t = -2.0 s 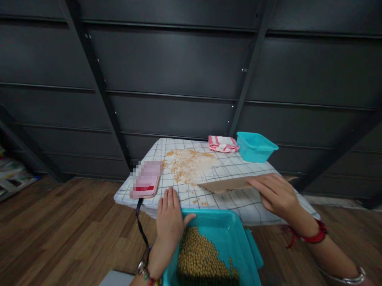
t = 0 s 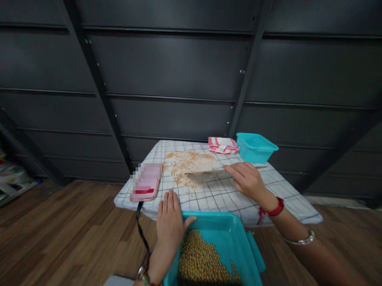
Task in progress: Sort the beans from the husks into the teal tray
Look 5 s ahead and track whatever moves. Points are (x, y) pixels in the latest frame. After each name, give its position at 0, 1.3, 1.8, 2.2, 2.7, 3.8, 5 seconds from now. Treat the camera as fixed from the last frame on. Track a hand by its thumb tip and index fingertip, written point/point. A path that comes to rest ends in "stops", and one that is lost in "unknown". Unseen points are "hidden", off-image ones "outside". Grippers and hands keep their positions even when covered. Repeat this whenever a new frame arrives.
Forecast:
brown cardboard strip: (222, 171) (221, 181) (222, 183) (224, 185) (225, 185) (227, 184) (227, 191)
right hand: (237, 174)/(222, 168) (238, 182)/(221, 179) (242, 183)/(227, 180) (246, 185)/(231, 181) (246, 185)/(230, 183) (248, 184)/(233, 181) (251, 189)/(233, 187)

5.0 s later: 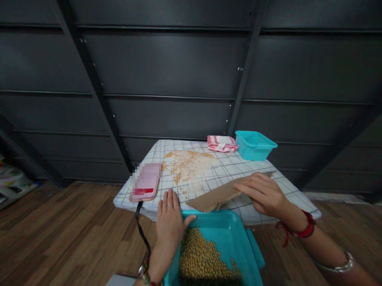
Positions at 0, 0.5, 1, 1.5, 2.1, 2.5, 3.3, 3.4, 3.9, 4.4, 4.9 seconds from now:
brown cardboard strip: (227, 192) (230, 194) (234, 199) (241, 192) (236, 185) (231, 170) (234, 169) (234, 171) (238, 177) (242, 186) (246, 193)
right hand: (252, 190)/(233, 188) (255, 192)/(237, 191) (261, 197)/(242, 195) (268, 191)/(250, 187) (257, 187)/(238, 182) (249, 170)/(233, 165) (251, 169)/(236, 164) (251, 169)/(236, 165) (257, 176)/(240, 171) (264, 184)/(246, 181) (269, 191)/(252, 189)

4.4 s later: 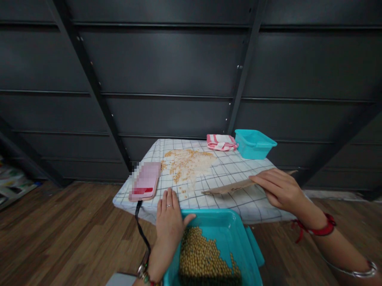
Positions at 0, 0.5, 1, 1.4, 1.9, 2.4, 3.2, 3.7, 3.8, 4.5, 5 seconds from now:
brown cardboard strip: (244, 184) (247, 192) (247, 198) (238, 183) (231, 188) (229, 174) (221, 183) (222, 186) (222, 187) (222, 190) (226, 189)
right hand: (266, 182)/(248, 179) (272, 189)/(254, 187) (274, 196)/(255, 194) (260, 183)/(240, 179) (255, 186)/(236, 183) (250, 176)/(233, 171) (241, 182)/(222, 178) (245, 185)/(226, 182) (245, 185)/(226, 182) (246, 187)/(229, 186) (251, 186)/(234, 183)

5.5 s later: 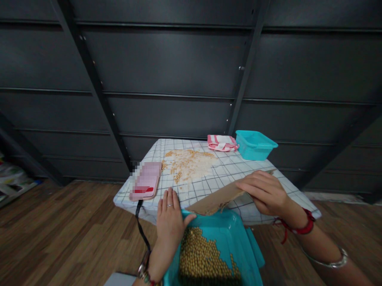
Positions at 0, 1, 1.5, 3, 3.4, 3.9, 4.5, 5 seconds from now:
brown cardboard strip: (227, 195) (225, 185) (231, 170) (225, 145) (219, 142) (217, 144) (216, 142) (211, 144)
right hand: (251, 190)/(235, 186) (245, 185)/(228, 181) (248, 169)/(232, 164) (233, 146)/(224, 140) (223, 140)/(216, 137) (224, 141)/(214, 135) (220, 140)/(213, 136) (215, 141)/(208, 137)

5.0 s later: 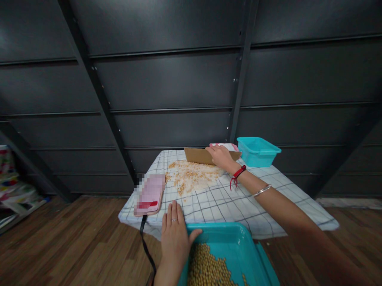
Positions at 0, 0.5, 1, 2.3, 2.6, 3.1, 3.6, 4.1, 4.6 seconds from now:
brown cardboard strip: (209, 156) (206, 168) (213, 172) (222, 180) (223, 179) (222, 182) (221, 185) (225, 188) (228, 195)
right hand: (213, 154)/(206, 151) (216, 167)/(204, 162) (225, 173)/(211, 169) (239, 181)/(224, 179) (241, 181)/(224, 178) (239, 184)/(223, 180) (239, 187)/(223, 183) (245, 189)/(229, 186) (248, 195)/(230, 190)

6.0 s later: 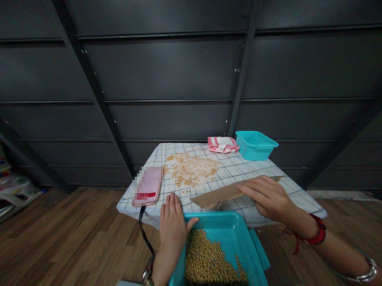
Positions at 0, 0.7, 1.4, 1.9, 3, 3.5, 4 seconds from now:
brown cardboard strip: (233, 191) (235, 190) (235, 196) (237, 201) (255, 222) (245, 191) (238, 188)
right hand: (256, 191)/(236, 190) (255, 189)/(238, 187) (256, 194)/(239, 194) (260, 199)/(240, 197) (281, 221)/(261, 219) (271, 192)/(248, 188) (260, 190)/(241, 186)

